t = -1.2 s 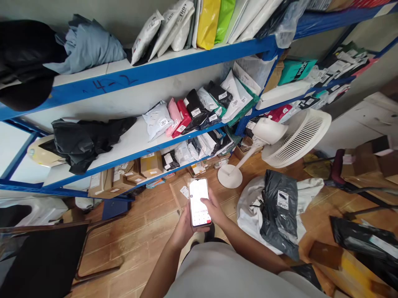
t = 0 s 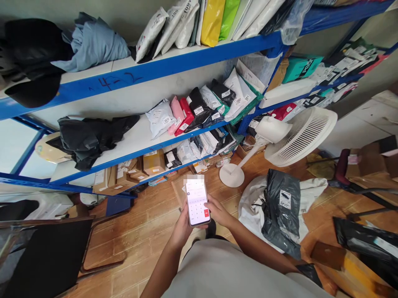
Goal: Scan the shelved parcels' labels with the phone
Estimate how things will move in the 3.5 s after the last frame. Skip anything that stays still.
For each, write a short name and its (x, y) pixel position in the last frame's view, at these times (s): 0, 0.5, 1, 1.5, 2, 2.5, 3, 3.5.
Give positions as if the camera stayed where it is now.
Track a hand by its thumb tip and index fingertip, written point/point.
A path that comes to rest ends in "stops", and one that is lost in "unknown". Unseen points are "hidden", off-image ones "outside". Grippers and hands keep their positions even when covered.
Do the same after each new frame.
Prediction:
smartphone: (198, 201) (196, 201) (195, 202) (197, 200) (198, 197) (186, 200) (170, 210) (185, 199)
left hand: (189, 203)/(191, 194) (188, 204)/(189, 194) (191, 210)/(188, 194) (195, 208)/(189, 193) (194, 217)/(192, 191) (181, 215)/(184, 195) (165, 217)/(175, 207) (178, 218)/(180, 217)
right hand: (204, 205)/(196, 199) (199, 205)/(194, 197) (203, 213)/(194, 198) (202, 216)/(195, 195) (205, 205)/(197, 194) (190, 196)/(187, 199) (174, 205)/(170, 205) (186, 199)/(188, 198)

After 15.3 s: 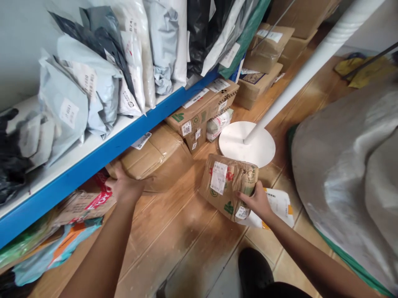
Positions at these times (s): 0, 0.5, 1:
large brown cardboard box with white label: (154, 157) (147, 164) hidden
small cardboard box with green and red print: (228, 185) (225, 207) (158, 183)
left hand: (156, 180)/(119, 164) (167, 218)/(159, 215) (109, 199)/(129, 183)
right hand: (237, 191)/(250, 187) (248, 209)/(248, 201) (189, 195)/(193, 183)

